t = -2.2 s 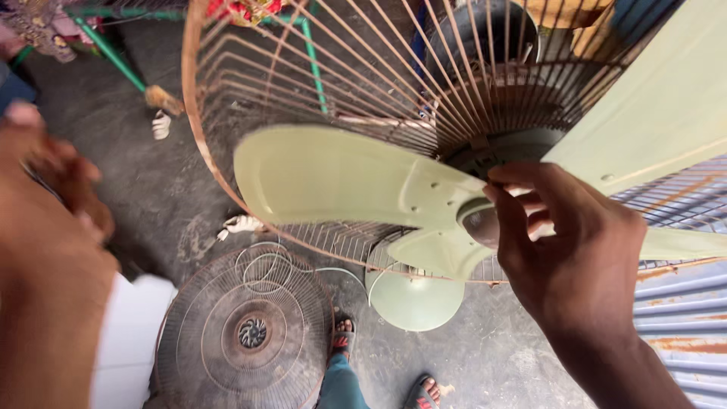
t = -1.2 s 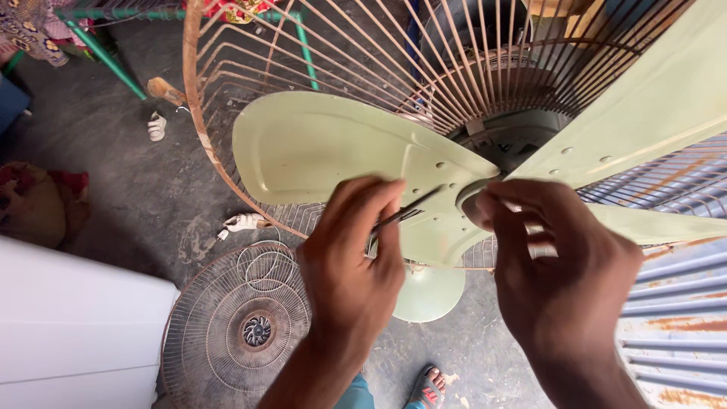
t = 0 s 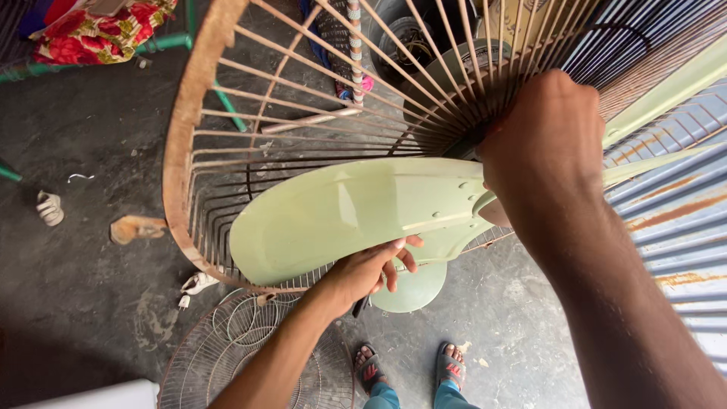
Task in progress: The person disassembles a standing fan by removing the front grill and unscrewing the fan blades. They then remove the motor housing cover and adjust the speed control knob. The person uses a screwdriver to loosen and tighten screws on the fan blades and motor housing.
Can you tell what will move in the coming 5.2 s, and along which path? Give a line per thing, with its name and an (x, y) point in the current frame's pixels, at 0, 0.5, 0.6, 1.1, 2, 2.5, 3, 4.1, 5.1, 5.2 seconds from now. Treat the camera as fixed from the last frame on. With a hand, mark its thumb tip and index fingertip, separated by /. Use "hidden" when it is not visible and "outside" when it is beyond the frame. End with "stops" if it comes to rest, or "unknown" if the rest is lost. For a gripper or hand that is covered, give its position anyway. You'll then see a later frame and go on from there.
pale green fan blade assembly: (460, 204) (464, 189) (466, 186) (462, 187) (463, 193) (464, 196) (466, 194) stops
black-handled screwdriver: (360, 304) (362, 276) (362, 276) (360, 283) hidden hidden hidden hidden hidden hidden
left hand: (399, 238)/(417, 247) (402, 218)/(410, 233) (402, 218)/(409, 235) (402, 222)/(408, 242) (414, 228)/(417, 248) (426, 231)/(424, 252) (435, 235)/(430, 256) (435, 234)/(433, 241) (435, 228)/(433, 236) (434, 226)/(433, 234)
right hand: (508, 130)/(509, 131) (513, 128)/(524, 132) (516, 127)/(530, 134) (515, 129)/(514, 144) (506, 131)/(532, 140) (502, 143)/(528, 140) (499, 131)/(531, 136) (524, 127)/(534, 145) (512, 105)/(549, 124) (515, 104)/(551, 122)

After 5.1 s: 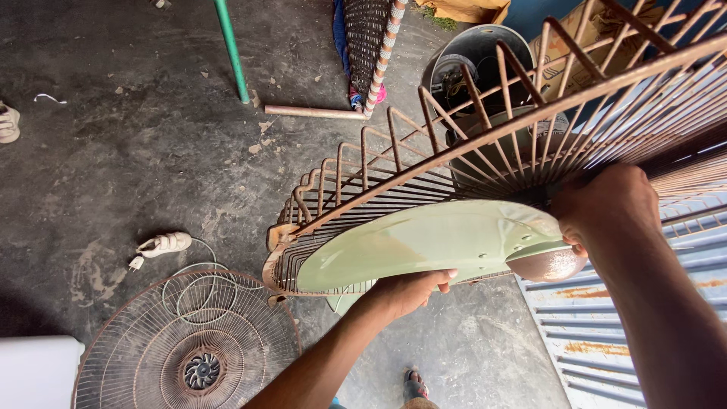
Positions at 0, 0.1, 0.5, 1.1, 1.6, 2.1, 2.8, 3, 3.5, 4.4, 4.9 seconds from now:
left hand: (454, 272)/(447, 278) (454, 271)/(447, 276) (450, 268)/(447, 272) (457, 267)/(451, 269) (458, 268)/(453, 263) (459, 271)/(452, 265) (458, 274)/(438, 285) (460, 275)/(438, 285) (459, 271)/(444, 278) (460, 271)/(450, 270) (460, 271)/(450, 273)
right hand: (560, 184)/(587, 212) (563, 184)/(590, 211) (554, 201)/(584, 200) (544, 199)/(563, 192) (552, 194)/(563, 195) (551, 192)/(560, 184) (551, 194)/(565, 203) (555, 191)/(569, 202) (556, 192)/(561, 200) (561, 183)/(572, 206) (557, 190)/(568, 211)

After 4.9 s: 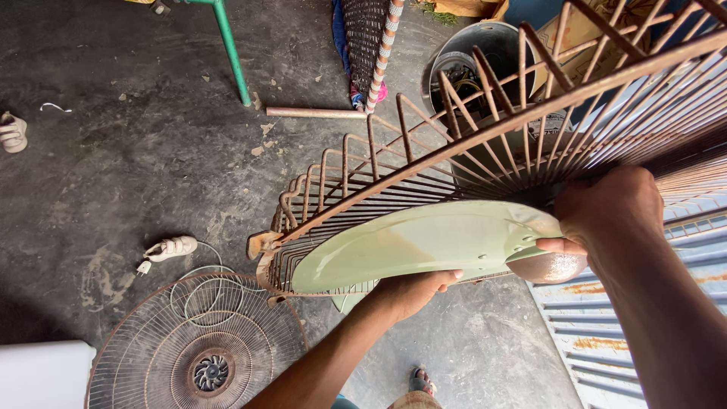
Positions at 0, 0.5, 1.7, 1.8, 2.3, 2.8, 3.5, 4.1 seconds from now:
right hand: (557, 187)/(568, 208) (550, 195)/(563, 208) (559, 185)/(568, 197) (553, 192)/(566, 200) (549, 191)/(558, 204) (556, 189)/(563, 203) (540, 186)/(546, 198) (548, 191)/(553, 204)

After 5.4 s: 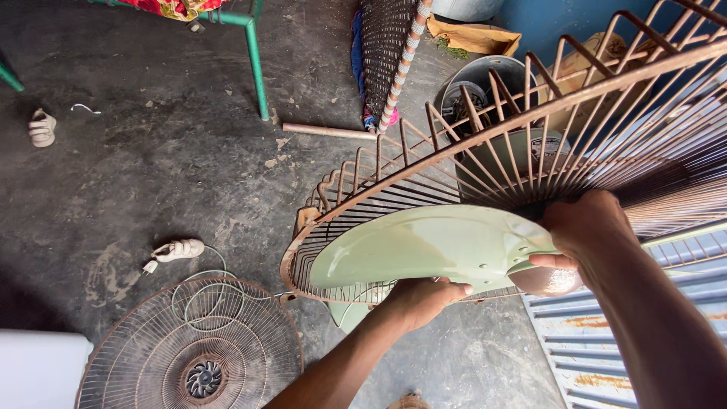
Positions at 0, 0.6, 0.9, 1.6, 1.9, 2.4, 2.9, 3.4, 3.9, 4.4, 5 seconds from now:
pale green fan blade assembly: (494, 257) (491, 258) (490, 259) (495, 257) (492, 262) (511, 276) (557, 306) (529, 300) (515, 299) (529, 328) (507, 296)
black-handled screwdriver: hidden hidden hidden (434, 285) (437, 297) (414, 307) (488, 381) (559, 232) (562, 227) (617, 230) (530, 261)
small metal screw: hidden hidden hidden hidden hidden (621, 313) (574, 303) (563, 279) (567, 276) (577, 257) hidden
left hand: (469, 291)/(456, 283) (469, 293)/(459, 282) (469, 292)/(463, 275) (462, 298)/(451, 271) (468, 311)/(450, 271) (437, 320)/(433, 299) (515, 405)/outside (571, 250)/(566, 237) (565, 253)/(562, 256) (576, 257)/(585, 237) (499, 269)/(510, 247)
right hand: (541, 209)/(541, 215) (549, 214)/(553, 222) (538, 238)/(541, 239) (564, 208)/(557, 228) (581, 218)/(567, 221) (612, 323)/(607, 299) (579, 313)/(572, 298) (567, 290)/(569, 275) (578, 283)/(582, 270) (583, 269)/(586, 266) (575, 266)/(564, 253)

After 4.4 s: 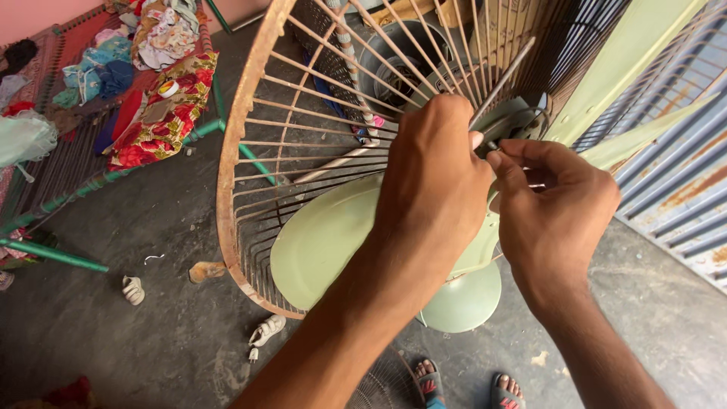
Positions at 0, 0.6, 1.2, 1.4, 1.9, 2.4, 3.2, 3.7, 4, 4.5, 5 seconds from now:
pale green fan blade assembly: (483, 233) (451, 216) (446, 222) (459, 208) (390, 192) (453, 200) (475, 191) (446, 178) (448, 181) (452, 184) (451, 187)
black-handled screwdriver: (486, 105) (440, 176) (431, 176) (453, 162) (401, 242) (366, 295) (400, 267) (421, 249) (411, 255) (396, 249) (394, 254)
left hand: (473, 149)/(464, 129) (417, 198)/(420, 175) (422, 194)/(432, 187) (438, 185)/(449, 178) (426, 277)/(437, 242) (363, 299)/(379, 290) (421, 240)/(423, 245) (428, 202)/(423, 216) (406, 194)/(406, 206) (400, 195)/(402, 204) (397, 197)/(401, 204)
right hand: (501, 154)/(507, 149) (495, 155)/(484, 149) (493, 146)/(495, 147) (498, 149)/(508, 131) (508, 136)/(517, 132) (501, 135)/(511, 116) (535, 118)/(547, 109) (523, 123)/(536, 110) (520, 121)/(536, 108) (505, 123)/(529, 110) (472, 138)/(501, 120)

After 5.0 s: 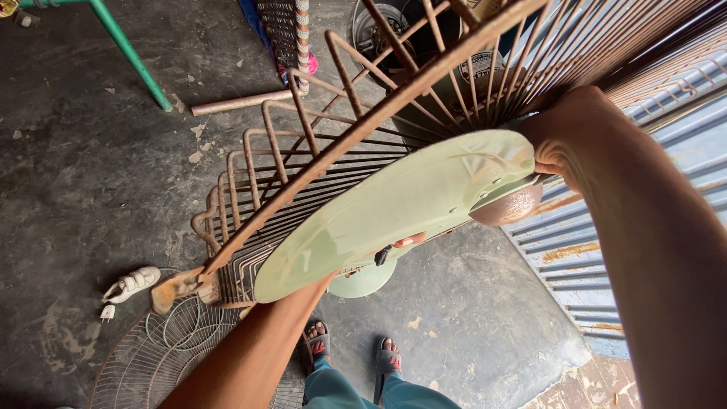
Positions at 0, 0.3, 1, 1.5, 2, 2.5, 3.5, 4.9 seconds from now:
black-handled screwdriver: (383, 254) (376, 257) (378, 258) (401, 270) (393, 255) (404, 253) stops
left hand: (398, 190)/(399, 199) (357, 195)/(359, 202) (351, 197)/(353, 201) (413, 208)/(415, 211) (419, 198)/(423, 200) (418, 200)/(421, 201) (415, 202)/(420, 200) (424, 203)/(431, 196)

